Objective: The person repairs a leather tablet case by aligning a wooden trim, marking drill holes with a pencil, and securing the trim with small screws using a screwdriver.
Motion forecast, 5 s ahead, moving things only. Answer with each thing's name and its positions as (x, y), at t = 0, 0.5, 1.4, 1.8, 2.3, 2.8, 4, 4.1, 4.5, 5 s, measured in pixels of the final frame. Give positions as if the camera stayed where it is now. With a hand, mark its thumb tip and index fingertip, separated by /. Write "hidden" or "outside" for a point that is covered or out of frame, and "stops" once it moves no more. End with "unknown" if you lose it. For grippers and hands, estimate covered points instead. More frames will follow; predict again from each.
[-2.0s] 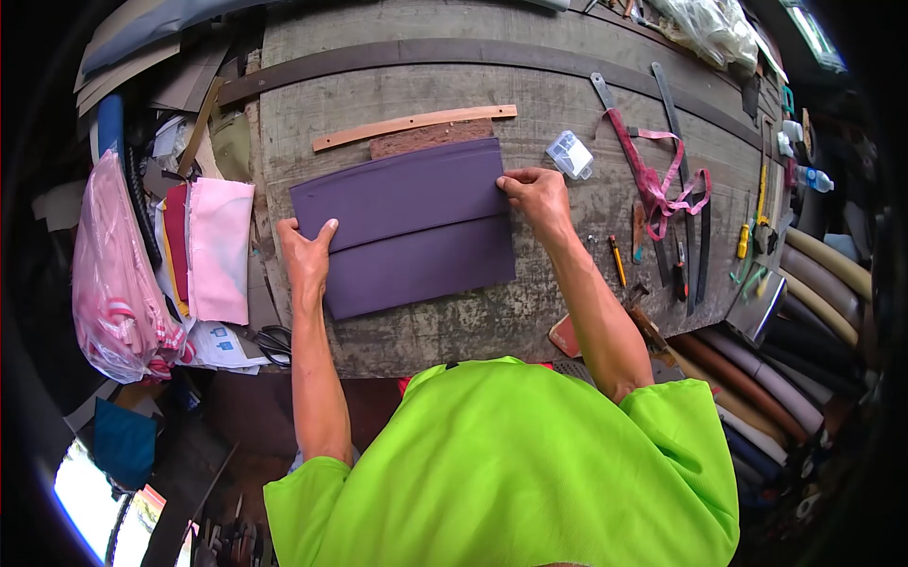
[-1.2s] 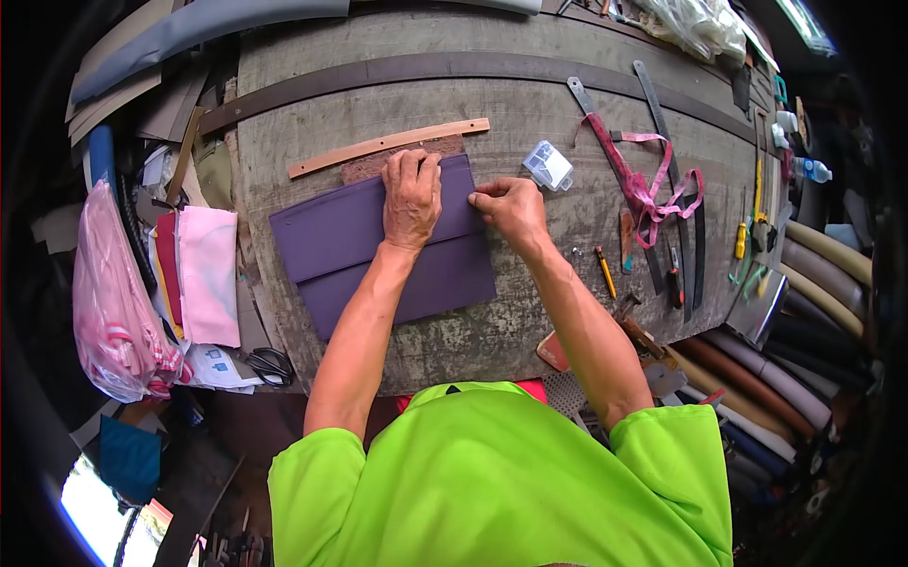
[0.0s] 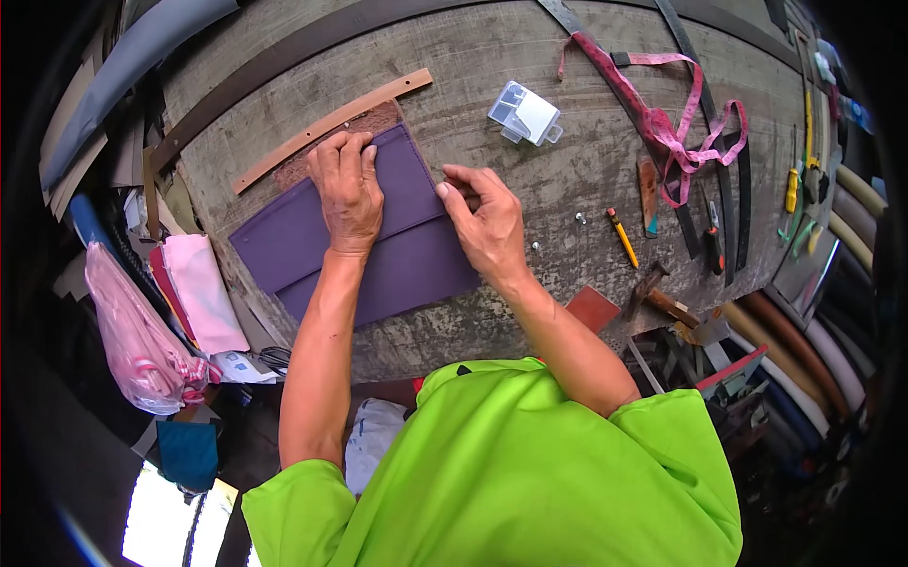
metal hole punch: hidden hidden hidden hidden hidden hidden (441, 117) (428, 149) (411, 159) (394, 164)
left hand: (372, 148)/(368, 135) (235, 259)/(223, 252) (256, 265)/(252, 260) (366, 177)/(356, 156) (363, 171)/(359, 150) (365, 174)/(362, 150) (370, 161)/(349, 140) (372, 161)/(347, 139) stops
right hand: (446, 189)/(447, 169) (421, 169)/(439, 154) (427, 165)/(449, 152) (415, 176)/(438, 163) outside unknown

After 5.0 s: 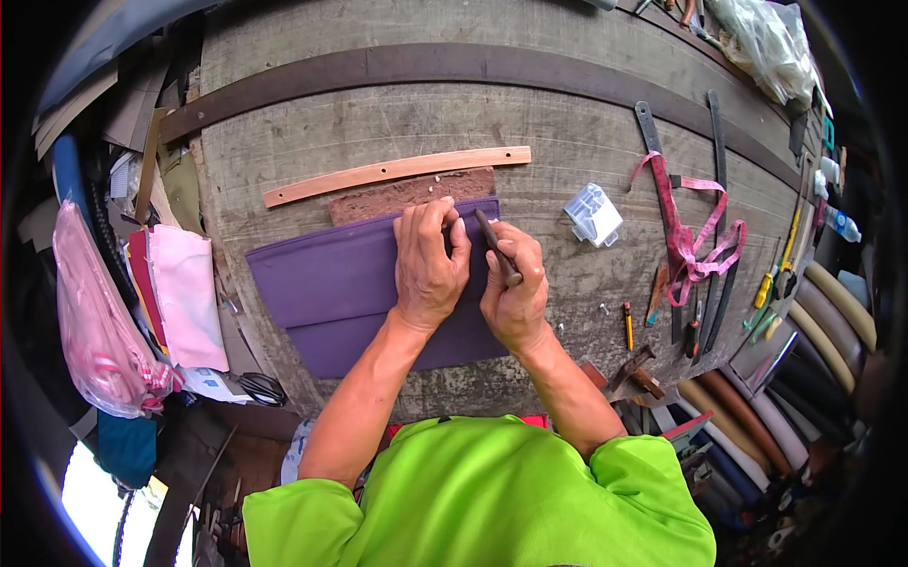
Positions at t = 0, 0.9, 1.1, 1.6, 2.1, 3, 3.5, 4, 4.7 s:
metal hole punch: (498, 248) (486, 236) (470, 235) (458, 221) (453, 210) (440, 205) (443, 206) (457, 203) (484, 209)
wooden-handled claw hammer: (643, 377) (643, 377) (643, 377) (643, 377) (644, 377) (641, 373) (640, 374) (644, 372) (580, 302)
left hand: (456, 224)/(451, 198) (471, 239)/(477, 209) (460, 240)/(470, 201) (477, 217)/(473, 209) (473, 211)/(468, 205) (464, 209)/(460, 196) (469, 211)/(461, 196) (476, 211)/(474, 200) (488, 220)/(478, 208)
right hand: (483, 251)/(504, 240) (485, 239)/(487, 212) (481, 236)/(482, 214) (497, 258)/(514, 233) (649, 396)/(661, 373) (643, 389)/(653, 371) (645, 388)/(653, 371) (648, 390)/(657, 374) (573, 363)/(583, 373)

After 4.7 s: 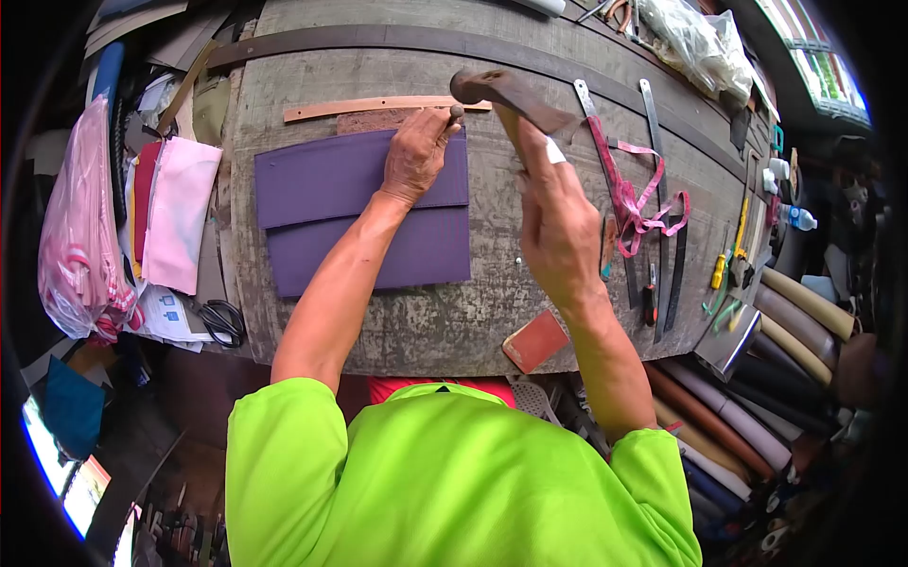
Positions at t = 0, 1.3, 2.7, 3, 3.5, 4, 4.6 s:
metal hole punch: (455, 116) (454, 121) (452, 120) (450, 129) (441, 136) (411, 120) (411, 124)
wooden-handled claw hammer: (522, 136) (498, 133) (610, 252) stops
left hand: (458, 126)/(452, 115) (457, 129)/(454, 116) (458, 129)/(457, 118) (458, 130)/(458, 117) (454, 137)/(454, 121) (429, 119)/(419, 114) (431, 120)/(424, 113)
right hand: (523, 187)/(522, 124) (503, 182)/(502, 118) (503, 216)/(509, 187) (453, 170)/(458, 141) (453, 174)/(452, 153) (451, 174)/(452, 149) (451, 172)/(448, 135)

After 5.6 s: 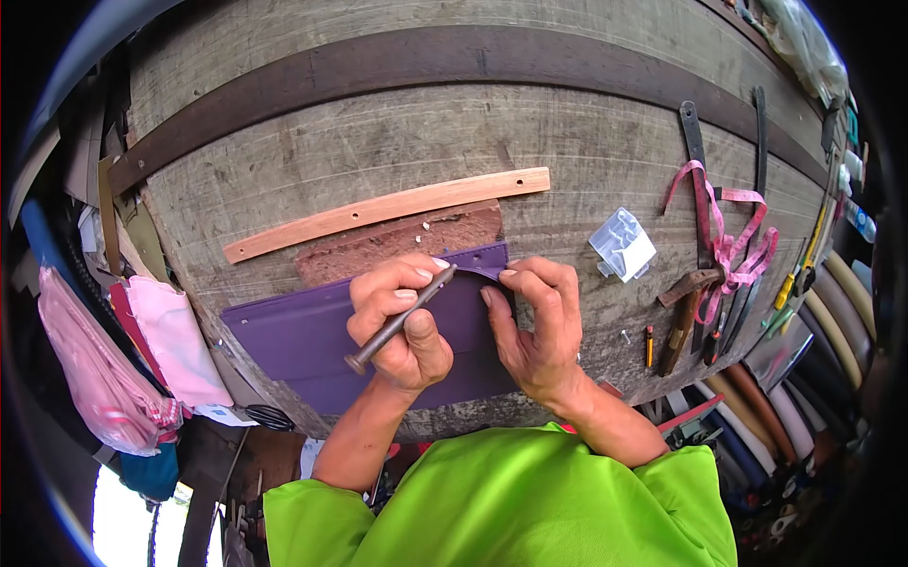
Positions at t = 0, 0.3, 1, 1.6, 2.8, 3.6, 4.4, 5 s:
metal hole punch: (400, 319) (398, 318) (279, 359) (289, 348) (281, 313) (305, 321) (302, 334) (307, 330)
wooden-handled claw hammer: (682, 319) (682, 319) (682, 319) (682, 319) (681, 322) (691, 316) outside (343, 416)
left hand: (431, 324)/(403, 293) (434, 309)/(411, 287) (292, 345)/(272, 339) (306, 333)/(287, 328) (308, 320)/(296, 316) (325, 321)/(300, 321) (316, 335)/(302, 341) (320, 328)/(301, 333)
right hand: (490, 291)/(507, 269) (470, 324)/(463, 283) (469, 313)/(417, 283) (472, 311)/(417, 281) (686, 337)/(710, 317) (672, 385)/(694, 364) outside (429, 486)/(376, 514)

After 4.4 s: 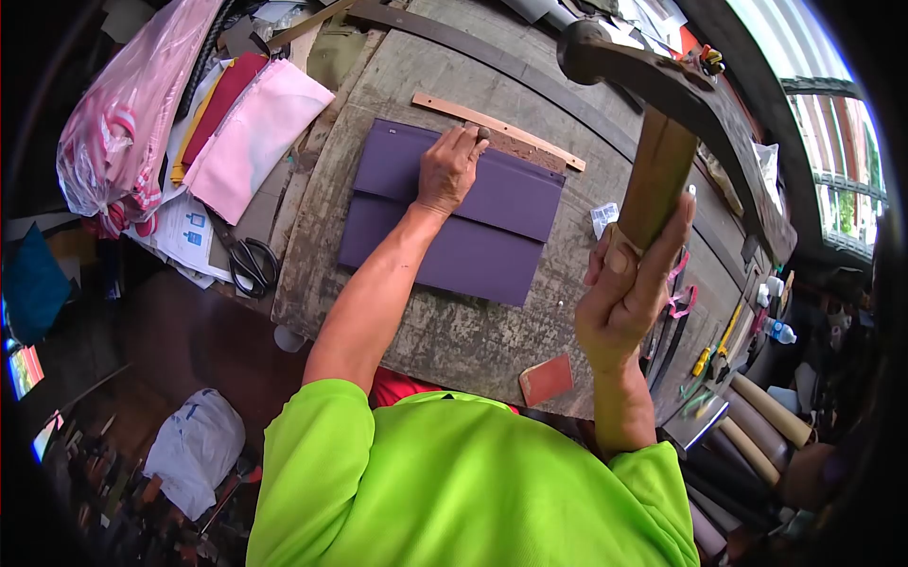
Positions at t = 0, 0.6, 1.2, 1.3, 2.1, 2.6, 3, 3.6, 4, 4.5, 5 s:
purple leather tablet case: (451, 217) (451, 217) (451, 217) (451, 217) (451, 217) (451, 217) (449, 219) (491, 252) (490, 259) (498, 248) (499, 253)
metal hole punch: (481, 136) (479, 140) (481, 142) (480, 140) (337, 107) (354, 159) (353, 159) (428, 174) (444, 174) stops
wooden-handled claw hammer: (657, 167) (521, 152) (632, 342) stops
left hand: (485, 143)/(477, 139) (485, 144)/(476, 137) (484, 151)/(488, 136) (480, 149)/(486, 135) (349, 109)/(351, 116) (368, 157)/(360, 151) (369, 158)/(363, 152) (442, 176)/(437, 162) (454, 177)/(450, 162) stops
right hand: (585, 227)/(633, 170) (538, 221)/(552, 167) (621, 304)/(644, 290) (523, 219)/(537, 189) (478, 179)/(495, 148) (476, 180)/(495, 147) (553, 199)/(572, 189) (592, 253)/(591, 251) (591, 270)/(589, 267) (501, 185)/(510, 162) (494, 164)/(500, 153)

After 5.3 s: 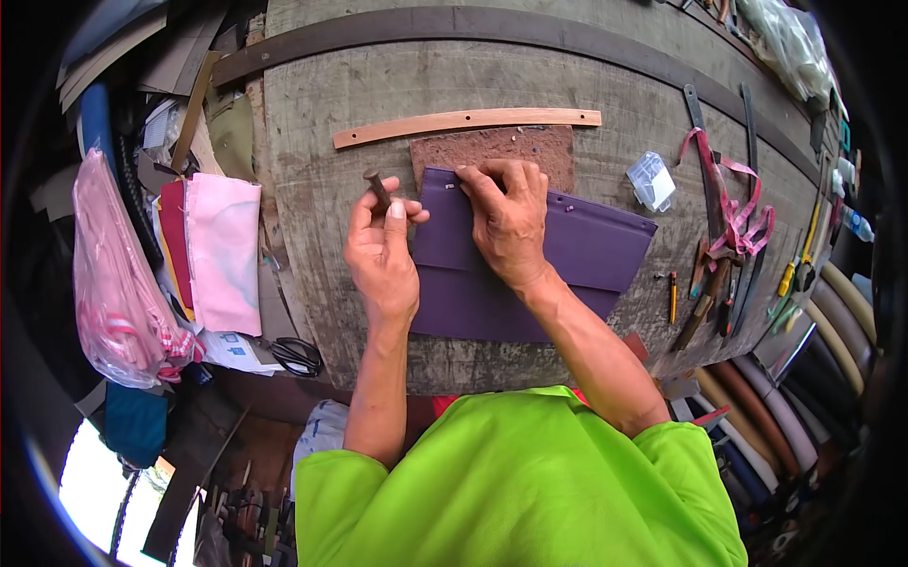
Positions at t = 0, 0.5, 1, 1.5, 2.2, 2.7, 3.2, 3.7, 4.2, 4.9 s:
metal hole punch: (380, 193) (407, 195) (411, 196) (426, 195) (423, 174) (437, 174) (443, 179) (438, 177) (440, 181) hidden
wooden-handled claw hammer: (705, 299) (705, 299) (705, 299) (705, 299) (734, 294) (546, 403) (592, 483) (492, 344) (706, 312) (678, 410)
left hand: (402, 205)/(394, 181) (421, 193)/(406, 175) (426, 191)/(412, 176) (444, 188)/(432, 178) (445, 175)/(428, 173) (447, 181)/(431, 172) (446, 186)/(433, 176) (445, 181)/(434, 179) (450, 181)/(439, 173) (451, 188)/(416, 162)
right hand: (469, 188)/(464, 172) (468, 189)/(469, 168) (468, 191)/(469, 167) (523, 211)/(532, 186) (717, 324)/(728, 310) (568, 333)/(593, 354) (596, 369)/(656, 431) (550, 296)/(544, 252) (690, 327)/(720, 306) (449, 204)/(435, 181)

